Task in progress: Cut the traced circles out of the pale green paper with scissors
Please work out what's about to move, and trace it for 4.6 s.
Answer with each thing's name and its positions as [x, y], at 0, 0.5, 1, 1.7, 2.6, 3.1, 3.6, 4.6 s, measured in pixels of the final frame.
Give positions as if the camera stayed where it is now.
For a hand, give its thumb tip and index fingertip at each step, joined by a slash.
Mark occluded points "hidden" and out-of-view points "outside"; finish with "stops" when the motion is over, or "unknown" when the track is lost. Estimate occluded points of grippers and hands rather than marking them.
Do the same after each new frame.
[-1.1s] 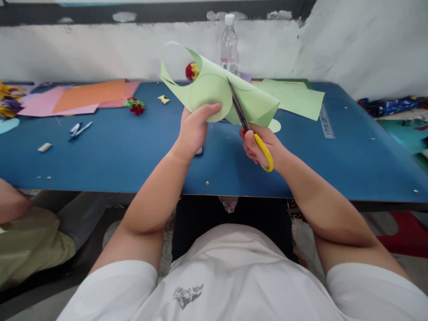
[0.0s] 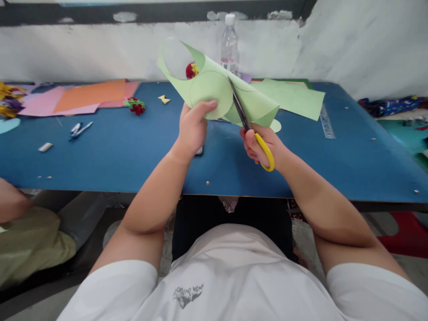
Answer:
left hand: [213, 99]/[211, 95] [212, 96]/[204, 100] [214, 99]/[207, 100] [211, 97]/[202, 101] unknown
right hand: [242, 129]/[245, 141] [239, 129]/[242, 139] [237, 129]/[244, 143] [239, 129]/[245, 144] [238, 130]/[243, 144] [236, 130]/[243, 143] [238, 127]/[245, 144] [250, 120]/[237, 147]

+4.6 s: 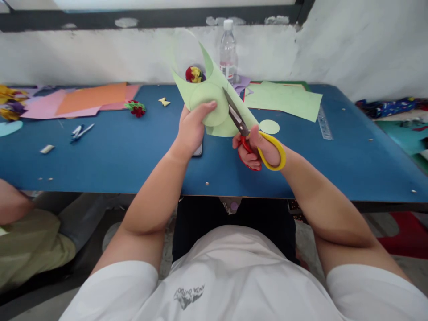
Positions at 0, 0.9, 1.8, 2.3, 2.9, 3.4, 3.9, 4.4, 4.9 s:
scissors with yellow and red handles: [245, 132] [245, 132] [244, 130] [245, 128] [247, 124] [245, 129] [244, 129] [238, 137] [234, 139]
pale green paper with traced circles and cut-out hole: [217, 96] [220, 97] [220, 96] [225, 99] [224, 97] [221, 99] [220, 108] [217, 115] [214, 121]
left hand: [215, 97]/[213, 99] [219, 105]/[214, 104] [226, 109]/[227, 90] [226, 107]/[212, 88] [225, 106]/[224, 109] [217, 112]/[216, 107] [188, 73]/[199, 87] unknown
right hand: [249, 121]/[236, 148] [249, 129]/[233, 144] [238, 133]/[234, 141] [242, 128]/[239, 140] [248, 121]/[237, 135] [250, 125]/[231, 138] [246, 126]/[232, 140] [238, 136]/[229, 148] [234, 139]/[228, 153]

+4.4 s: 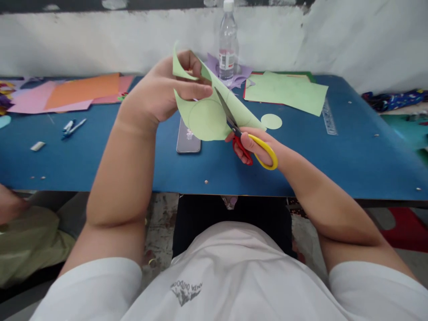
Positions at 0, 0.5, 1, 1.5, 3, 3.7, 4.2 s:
scissors with yellow and red handles: [237, 133] [234, 135] [232, 141] [229, 143] [227, 144] stops
pale green paper with traced circles and cut-out hole: [215, 109] [212, 115] [212, 121] [209, 123] [210, 125] [208, 126] [206, 128]
right hand: [238, 132]/[228, 144] [233, 136]/[227, 150] [232, 141]/[226, 153] [227, 147]/[226, 155] [227, 151]/[227, 159] [227, 153]/[229, 160] [225, 154]/[231, 162]

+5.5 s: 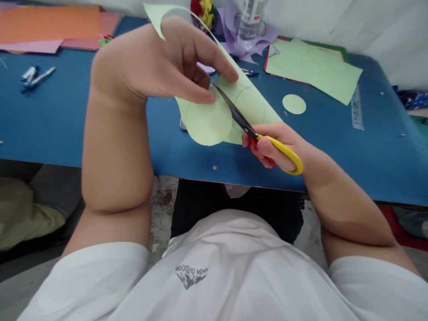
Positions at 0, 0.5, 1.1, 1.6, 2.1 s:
scissors with yellow and red handles: [250, 131] [250, 130] [256, 121] [255, 123] [255, 126]
pale green paper with traced circles and cut-out hole: [223, 107] [223, 107] [231, 96] [230, 98] [230, 102]
left hand: [223, 106]/[232, 81] [220, 104]/[233, 78] [226, 95]/[233, 75] [230, 99]/[233, 80] [233, 103]/[238, 83]
right hand: [253, 148]/[255, 154] [253, 143]/[254, 153] [257, 134]/[256, 142] [258, 137]/[250, 143] [258, 145]/[254, 147]

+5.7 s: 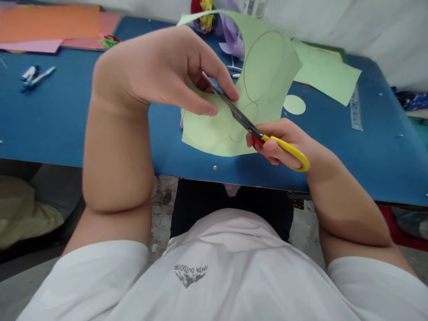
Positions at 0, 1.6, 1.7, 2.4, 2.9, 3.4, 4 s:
scissors with yellow and red handles: [254, 130] [292, 93] [291, 93] [282, 102] [282, 103] [286, 107] [292, 104]
pale green paper with traced circles and cut-out hole: hidden [267, 43] [268, 44] [254, 36] [266, 40] [273, 51] [279, 57]
right hand: [258, 145]/[257, 153] [288, 103]/[271, 120] [287, 105]/[269, 120] [277, 121]/[260, 122] [284, 119]/[256, 117] [286, 123]/[256, 114] [290, 120]/[264, 116]

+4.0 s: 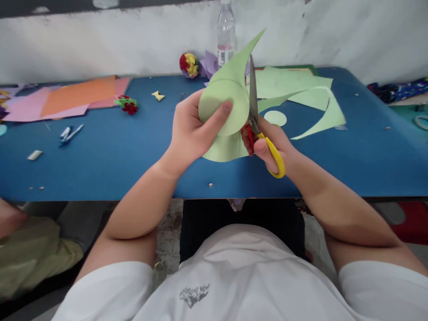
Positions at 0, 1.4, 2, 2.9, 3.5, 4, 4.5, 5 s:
pale green paper with traced circles and cut-out hole: [234, 102] [234, 103] [233, 103] [228, 105] [226, 103] [225, 103] [223, 102] [219, 99]
left hand: [243, 102]/[225, 113] [243, 108]/[221, 119] [245, 106]/[214, 120] [239, 108]/[209, 119] [227, 111]/[204, 117] [225, 89]/[196, 120] [216, 80]/[200, 117] [224, 87]/[194, 119]

